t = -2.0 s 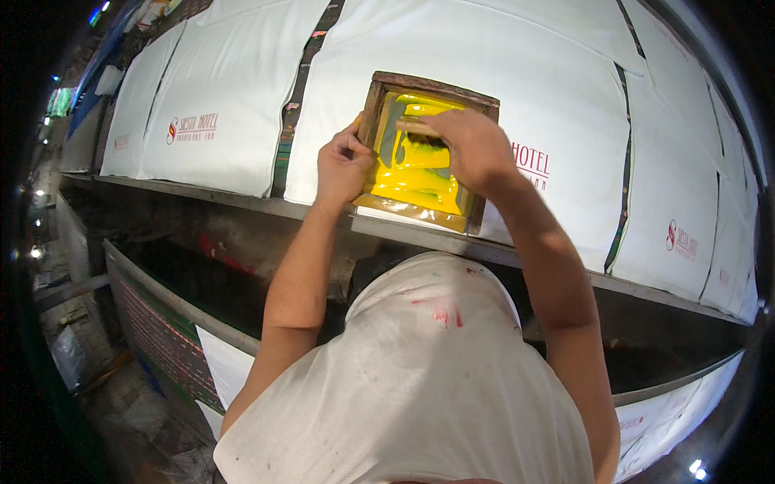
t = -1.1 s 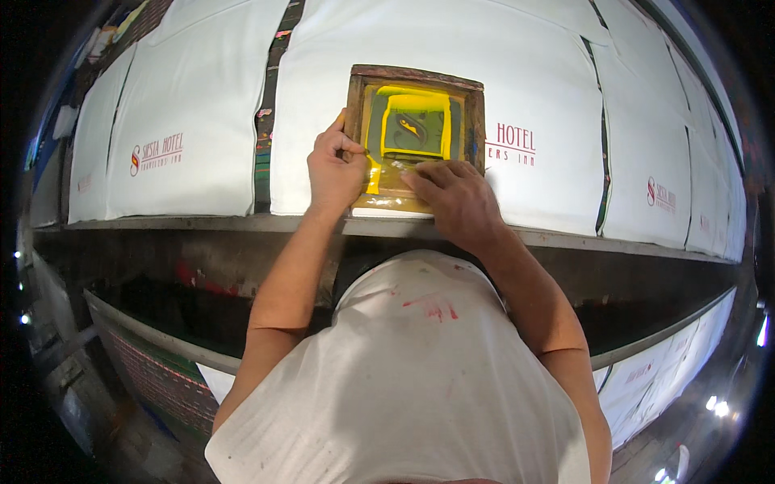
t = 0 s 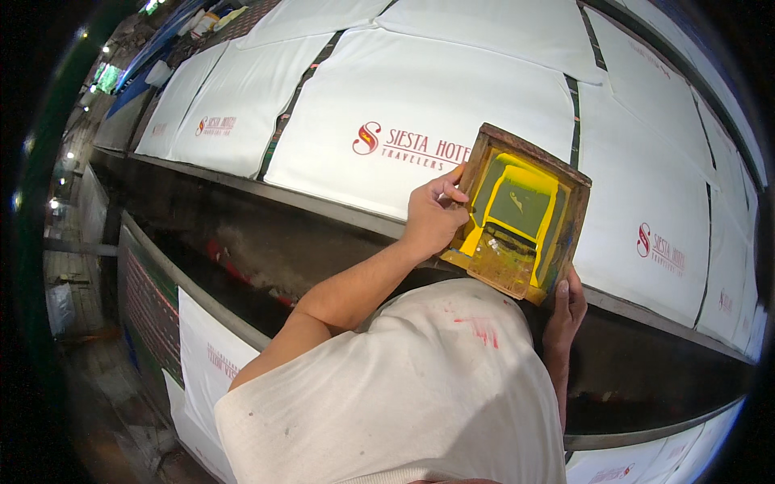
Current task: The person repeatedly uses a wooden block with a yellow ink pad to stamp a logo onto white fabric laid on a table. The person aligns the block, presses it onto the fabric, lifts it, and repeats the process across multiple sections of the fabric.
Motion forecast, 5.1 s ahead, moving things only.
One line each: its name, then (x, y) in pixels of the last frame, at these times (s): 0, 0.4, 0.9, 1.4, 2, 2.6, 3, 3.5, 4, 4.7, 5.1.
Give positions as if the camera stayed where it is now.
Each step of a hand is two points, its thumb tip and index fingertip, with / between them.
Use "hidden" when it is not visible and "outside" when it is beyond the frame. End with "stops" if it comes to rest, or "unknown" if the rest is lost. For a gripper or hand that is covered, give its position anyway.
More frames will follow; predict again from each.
wooden screen-printing frame with yellow ink: (516, 211) (514, 207) (510, 208) (606, 234) (634, 262) stops
small ink-stained squeegee: (503, 261) (503, 257) (494, 256) (598, 275) (628, 297) (637, 299) (638, 296) (637, 296) (646, 244) (641, 266) (644, 249)
left hand: (465, 212)/(462, 204) (459, 207)/(455, 202) (452, 204)/(455, 194) (565, 231)/(572, 224) (606, 261)/(611, 258) stops
right hand: (563, 279)/(568, 258) (563, 271)/(566, 246) (549, 282)/(561, 255) (626, 294)/(634, 278) (649, 311)/(653, 293) (647, 323)/(655, 304) (646, 317)/(645, 300) (648, 314)/(646, 295) (656, 260)/(652, 239) (653, 282)/(647, 263) (655, 266)/(650, 247)

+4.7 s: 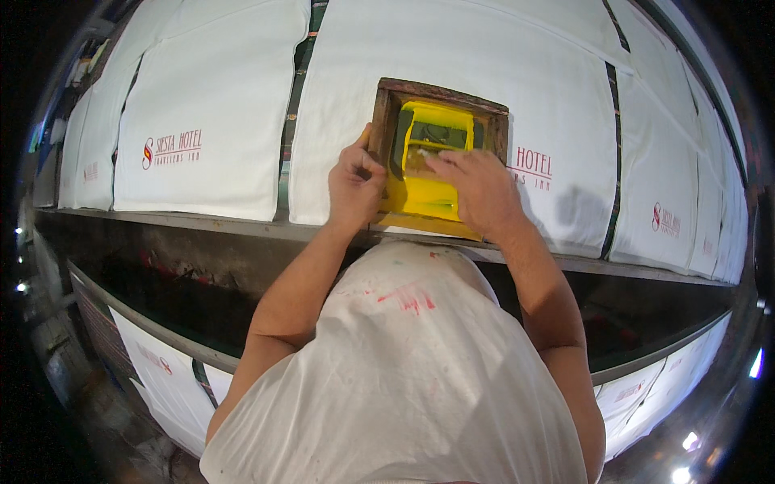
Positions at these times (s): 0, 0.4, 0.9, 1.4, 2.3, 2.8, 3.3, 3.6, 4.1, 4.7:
wooden screen-printing frame with yellow ink: (437, 157) (436, 159) (432, 160) (304, 120) (260, 154) (437, 180) (549, 216) (558, 195) (594, 195) (645, 221)
small ink-stained squeegee: (434, 163) (438, 139) (428, 211) (307, 179) (269, 212) (414, 246) (512, 276) (527, 255) (572, 246) (637, 252)
left hand: (382, 172)/(377, 172) (382, 172)/(377, 172) (375, 170)/(373, 167) (244, 172)/(226, 170) (217, 207)/(202, 205) (368, 218)/(356, 213) (469, 241)/(467, 233) (486, 207)/(488, 196) (545, 197)/(552, 177) (630, 227)/(637, 220)
right hand: (460, 181)/(434, 158) (464, 157)/(439, 134) (440, 243)/(428, 213) (484, 250)/(483, 241) (420, 280)/(415, 270) (547, 269)/(553, 247) (579, 285)/(579, 246) (582, 276)/(593, 236) (611, 265)/(620, 235) (658, 252)/(657, 240)

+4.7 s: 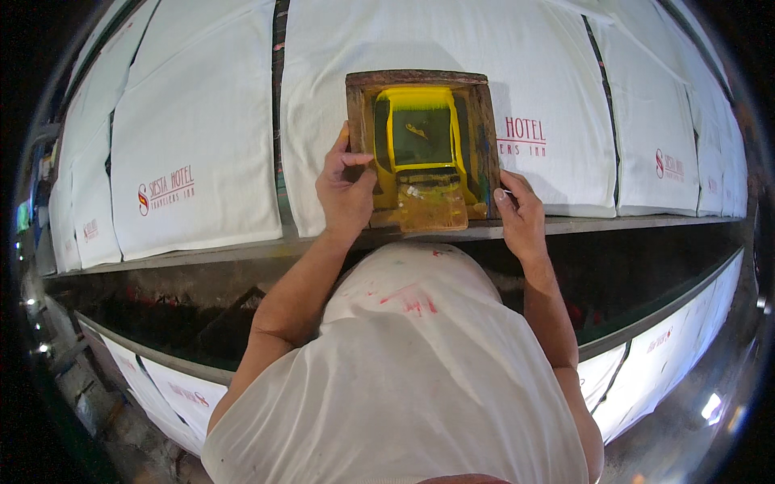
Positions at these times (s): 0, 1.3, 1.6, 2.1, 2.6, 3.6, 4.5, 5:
small ink-stained squeegee: (431, 202) (427, 196) (431, 190) (430, 178) (426, 138) (423, 114) (431, 167) (429, 161)
left hand: (371, 171)/(369, 157) (365, 170)/(361, 170) (370, 169)/(364, 168) (377, 168)/(372, 169) (365, 167)/(359, 170) (367, 167)/(361, 172) stops
right hand: (498, 190)/(498, 170) (447, 223)/(431, 205) (463, 205)/(437, 183) (462, 194)/(436, 172) (447, 151)/(416, 131) (449, 121)/(421, 107) (464, 174)/(441, 156) (458, 167)/(430, 154)

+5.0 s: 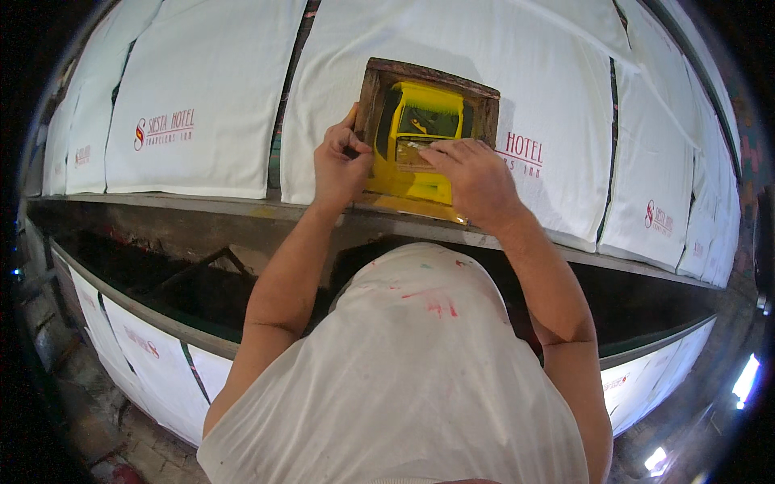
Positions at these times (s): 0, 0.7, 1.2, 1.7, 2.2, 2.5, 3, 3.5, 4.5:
wooden screen-printing frame with yellow ink: (426, 138) (420, 138) (516, 171) (587, 219) (564, 198) (541, 183) (601, 189) (638, 217) (634, 215)
small ink-stained squeegee: (425, 155) (415, 196) (500, 241) (574, 269) (563, 251) (539, 243) (597, 238) (635, 250) (641, 252)
left hand: (367, 151)/(361, 153) (363, 150)/(357, 150) (453, 181)/(450, 175) (554, 222)/(557, 216) (521, 208)/(519, 184) (484, 197)/(485, 168) (566, 189)/(573, 176) (620, 217)/(627, 212) (616, 217)/(623, 188)
right hand: (452, 167)/(427, 149) (429, 219)/(412, 195) (572, 232)/(570, 208) (618, 263)/(613, 242) (606, 226)/(599, 210) (584, 225)/(582, 202) (620, 234)/(622, 218) (650, 249)/(650, 237) (653, 258)/(660, 245)

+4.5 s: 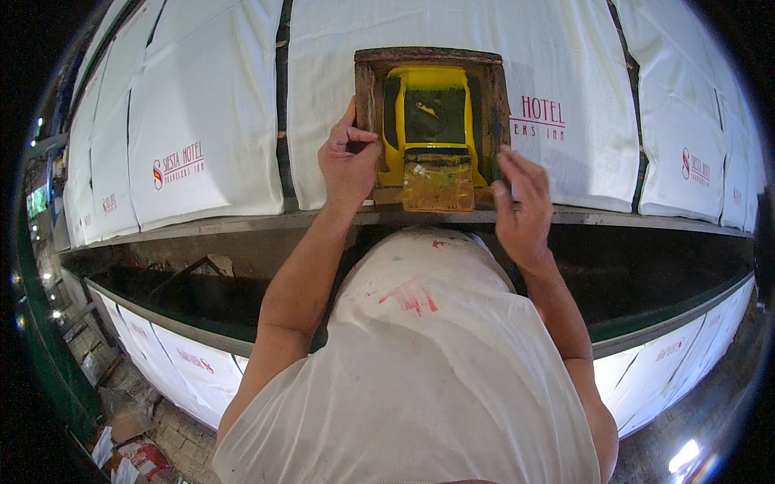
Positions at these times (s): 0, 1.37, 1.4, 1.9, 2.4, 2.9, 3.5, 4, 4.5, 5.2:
wooden screen-printing frame with yellow ink: (431, 126) (435, 125) (435, 125) (432, 123) (435, 122) (434, 121) (434, 122) (435, 123) (357, 102) (253, 195)
small ink-stained squeegee: (437, 181) (443, 192) (443, 192) (444, 188) (432, 87) (438, 146) (437, 99) (436, 172) (378, 156) (283, 232)
left hand: (373, 143)/(357, 101) (379, 148)/(379, 147) (378, 148)/(378, 145) (374, 147)/(360, 108) (378, 140)/(375, 140) (380, 141)/(377, 141) (379, 142)/(376, 142) (378, 143)/(377, 141) (304, 150)/(285, 148) (237, 263)/(221, 270)
right hand: (495, 187)/(499, 157) (470, 211)/(448, 188) (468, 211)/(447, 188) (469, 209)/(446, 183) (465, 99)/(439, 76) (467, 150)/(438, 131) (468, 107)/(438, 90) (457, 187)/(431, 168) (522, 206)/(522, 188) (532, 189)/(523, 175)

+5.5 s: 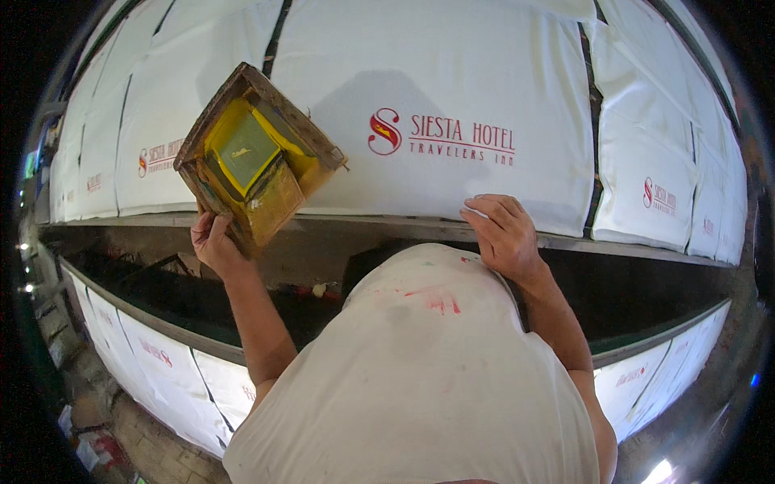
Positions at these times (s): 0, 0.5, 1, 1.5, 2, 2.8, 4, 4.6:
wooden screen-printing frame with yellow ink: (257, 157) (352, 141) (531, 190) (576, 175) (637, 191) stops
small ink-stained squeegee: (274, 202) (360, 199) (524, 249) (571, 227) (634, 228) (633, 230) (648, 228) (646, 230)
left hand: (223, 213)/(208, 215) (296, 192)/(278, 187) (444, 215)/(433, 205) (517, 186)/(516, 177) (612, 199)/(617, 196) (617, 206)/(619, 200) (617, 198)/(619, 187) (613, 204)/(616, 200)
right hand: (479, 227)/(467, 212) (524, 233)/(528, 226) (593, 243)/(590, 216) (606, 243)/(619, 207) (653, 235)/(656, 215) (651, 237)/(654, 220) (651, 236)/(651, 225) (648, 242)/(649, 226)

